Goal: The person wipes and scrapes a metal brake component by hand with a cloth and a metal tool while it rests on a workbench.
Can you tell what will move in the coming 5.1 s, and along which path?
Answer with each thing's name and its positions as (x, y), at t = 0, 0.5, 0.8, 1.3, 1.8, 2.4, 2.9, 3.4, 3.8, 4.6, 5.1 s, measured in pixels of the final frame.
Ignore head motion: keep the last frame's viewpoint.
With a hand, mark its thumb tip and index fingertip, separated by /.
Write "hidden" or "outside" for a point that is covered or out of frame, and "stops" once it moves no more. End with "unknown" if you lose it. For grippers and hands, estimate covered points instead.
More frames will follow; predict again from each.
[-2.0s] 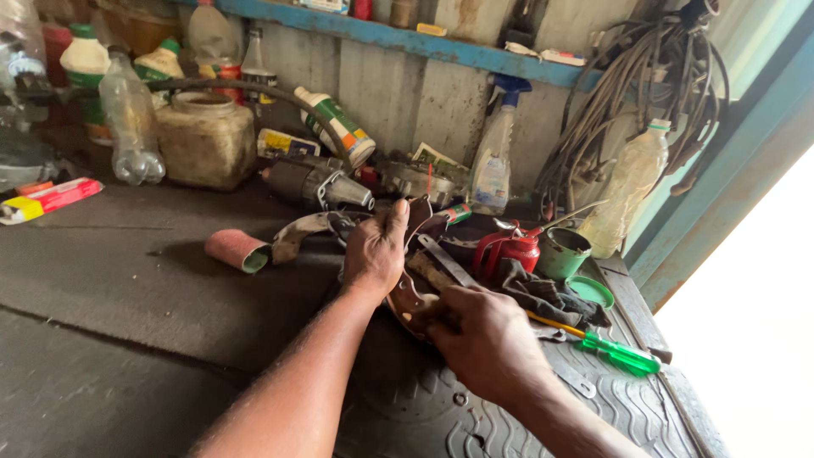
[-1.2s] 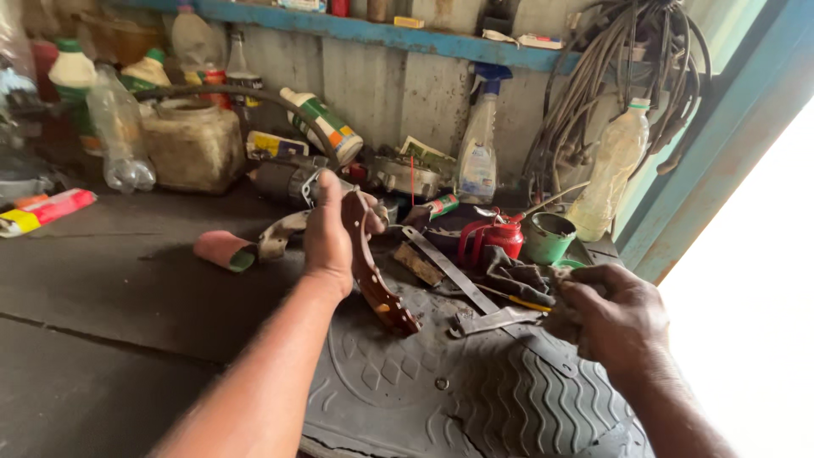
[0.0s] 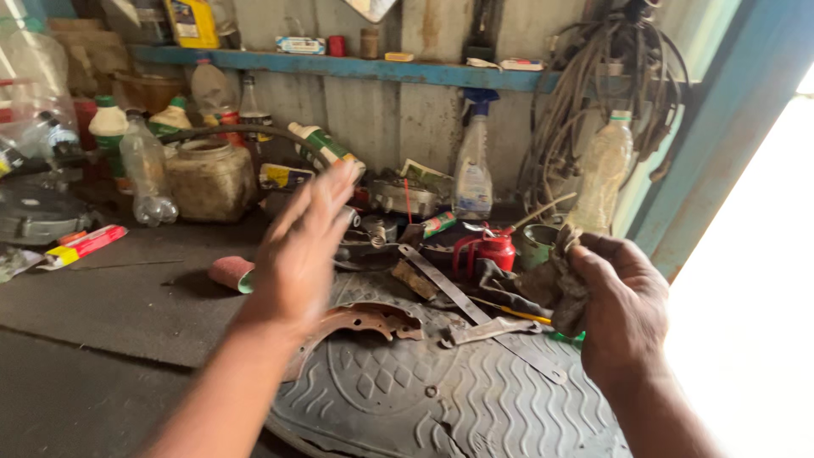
dirty brown rag: (560, 280) (466, 296) (514, 277) (550, 282) (592, 288) (590, 306) (523, 304) (527, 312) (498, 313) (476, 334) (512, 335)
flat metal brake lever: (490, 329) (490, 329) (490, 329) (490, 329) (490, 329) (470, 304) (478, 297) (474, 294) (453, 295) (457, 297) (476, 295)
left hand: (314, 200)/(345, 168) (384, 242)/(496, 253) (391, 238)/(494, 254) (421, 224)/(496, 243) (481, 347)/(463, 342) (461, 308)/(451, 312) (476, 302)/(465, 306) (475, 314)/(465, 314) (448, 306)/(443, 313) (453, 305)/(450, 315) (485, 306)/(475, 318)
right hand: (583, 251)/(574, 237) (480, 298)/(470, 264) (513, 264)/(515, 236) (583, 257)/(567, 254) (592, 269)/(598, 270) (632, 264)/(606, 275) (531, 285)/(527, 271) (544, 276)/(535, 276) (514, 298)/(504, 284) (483, 321)/(489, 314) (518, 290)/(516, 279)

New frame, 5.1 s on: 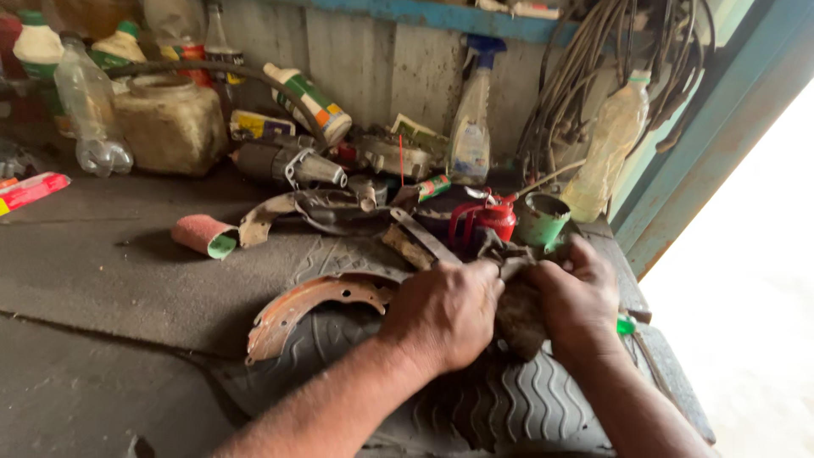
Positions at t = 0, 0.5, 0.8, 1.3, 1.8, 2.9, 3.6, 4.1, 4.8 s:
dirty brown rag: (521, 312) (519, 328) (519, 342) (536, 317) (520, 290) stops
flat metal brake lever: (501, 272) (504, 277) (503, 278) (499, 266) (484, 269) (452, 254) (449, 249) (450, 252) (475, 268)
left hand: (500, 281)/(486, 293) (500, 283)/(491, 291) (503, 282)/(496, 288) (498, 268)/(483, 288) (482, 269)/(466, 293) (444, 256)/(435, 286) (449, 250)/(442, 280) (453, 251)/(442, 282) (460, 267)/(455, 295)
right hand: (532, 263)/(531, 251) (531, 271)/(534, 266) (532, 276)/(534, 273) (561, 263)/(558, 264) (509, 289)/(513, 278) (571, 220)/(557, 202) (556, 223)/(561, 210) (551, 203)/(559, 173) (539, 304)/(515, 268)

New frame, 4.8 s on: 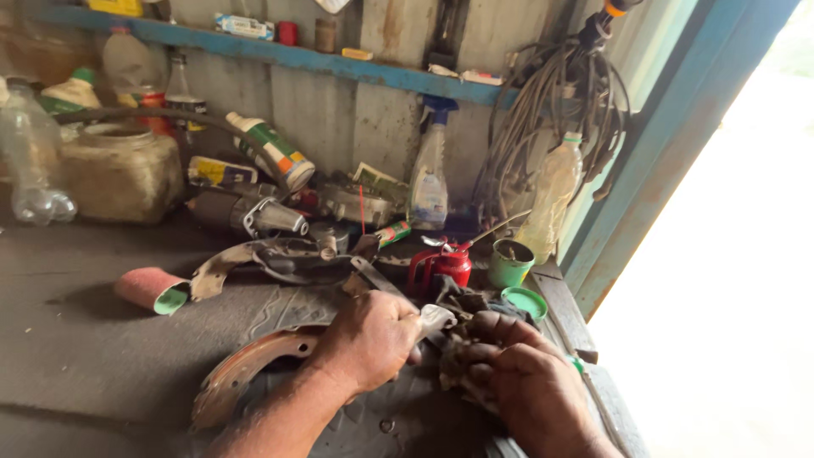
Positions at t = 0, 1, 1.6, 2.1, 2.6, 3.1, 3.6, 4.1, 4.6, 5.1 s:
flat metal brake lever: (430, 322) (437, 306) (434, 303) (410, 327) (410, 315) (416, 332) (430, 314) (442, 317) (471, 322) (469, 326)
left hand: (418, 318)/(414, 346) (429, 299)/(431, 323) (426, 305)/(417, 331) (413, 306)/(426, 324) (406, 298)/(419, 316) (420, 313)/(431, 333) (422, 305)/(436, 320) (428, 320)/(428, 339) (460, 330)/(455, 340) (466, 333)/(464, 348)
right hand: (495, 352)/(471, 316) (476, 358)/(457, 315) (470, 368)/(458, 289) (471, 377)/(450, 290) (479, 363)/(477, 290) (464, 378)/(468, 286) (471, 361)/(471, 303) (466, 339)/(461, 316) (495, 321)/(487, 324) (498, 330)/(498, 323)

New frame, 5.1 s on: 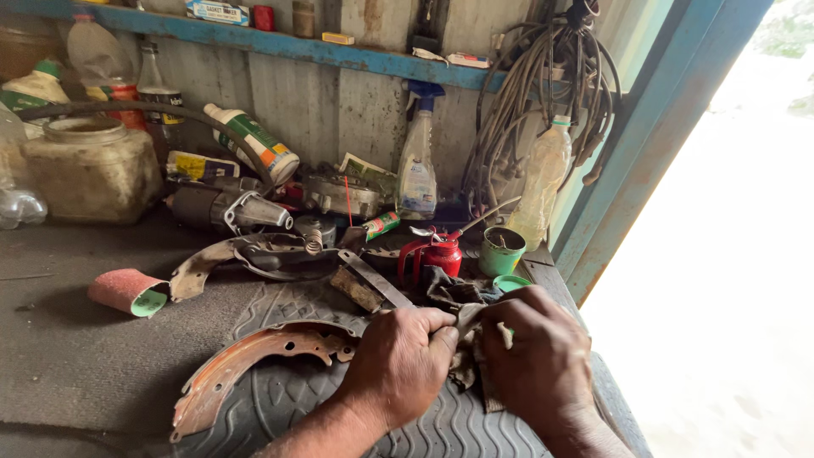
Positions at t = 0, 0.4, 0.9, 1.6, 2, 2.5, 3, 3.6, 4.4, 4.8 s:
flat metal brake lever: (458, 321) (457, 317) (417, 306) (408, 299) (407, 298) (423, 303) (430, 317) (430, 314) (435, 312) (439, 318)
left hand: (455, 328)/(453, 343) (444, 321)/(449, 335) (411, 295)/(430, 310) (403, 289)/(423, 301) (402, 292)/(420, 303) (413, 304)/(425, 322) (433, 309)/(420, 343) (429, 309)/(424, 343) (417, 319)/(418, 337) (426, 321)/(431, 336)
right hand: (487, 323)/(487, 316) (487, 322)/(486, 304) (533, 274)/(533, 259) (508, 257)/(506, 242) (504, 249)/(511, 246) (499, 327)/(474, 299) (476, 374)/(461, 301) (477, 386)/(456, 293) (479, 369)/(452, 304) (476, 355)/(467, 308)

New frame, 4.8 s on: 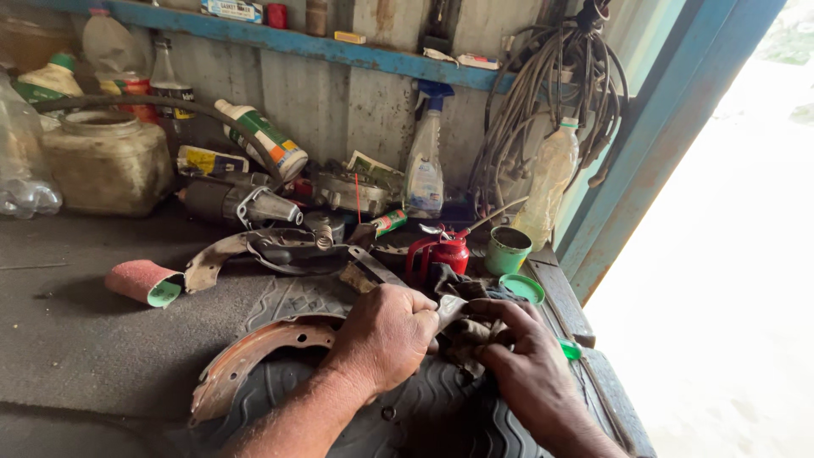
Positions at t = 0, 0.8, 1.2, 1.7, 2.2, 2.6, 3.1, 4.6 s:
flat metal brake lever: (445, 313) (417, 316) (419, 321) (434, 300) (444, 305) (441, 317) (429, 321) (412, 325)
left hand: (433, 316)/(437, 330) (415, 302)/(430, 314) (426, 305)/(440, 312) (422, 302)/(439, 307) (436, 310)/(446, 316) (431, 310)/(447, 312) (426, 306)/(444, 318) (405, 319)/(420, 320)
right hand: (481, 350)/(472, 304) (453, 386)/(461, 292) (471, 375)/(466, 280) (469, 360)/(466, 290) (462, 367)/(469, 285) (477, 351)/(472, 304) (467, 363)/(479, 280) (480, 337)/(474, 320)

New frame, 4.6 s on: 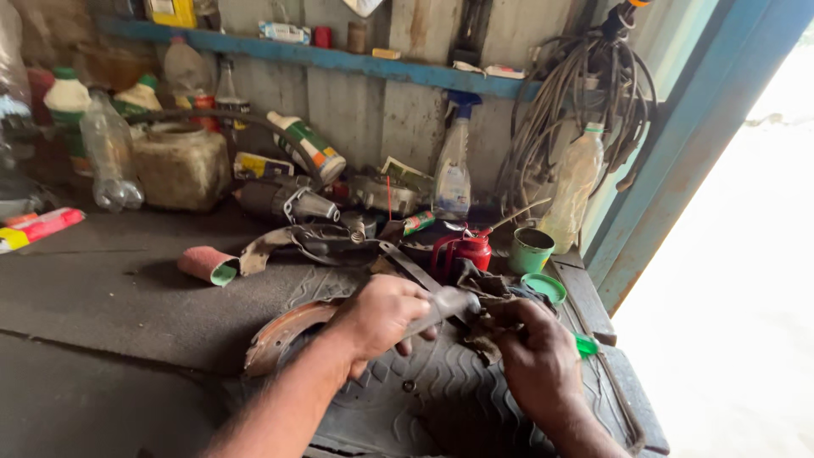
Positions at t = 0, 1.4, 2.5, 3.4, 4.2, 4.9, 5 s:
rusty curved brake shoe: (290, 324) (310, 351) (334, 353) (330, 358) (337, 349) (347, 331) (347, 333)
flat metal brake lever: (435, 309) (437, 355) (443, 347) (446, 351) (460, 333) (411, 346) (410, 352)
left hand: (428, 303)/(443, 306) (381, 298)/(381, 296) (394, 313)/(399, 318) (410, 331)/(418, 335) (400, 319)/(418, 303) (391, 292)/(400, 275) (394, 293)/(400, 277)
right hand: (498, 323)/(494, 308) (453, 358)/(452, 358) (463, 355)/(458, 348) (460, 354)/(463, 353) (494, 321)/(486, 309) (432, 370)/(425, 349) (423, 376)/(419, 346)

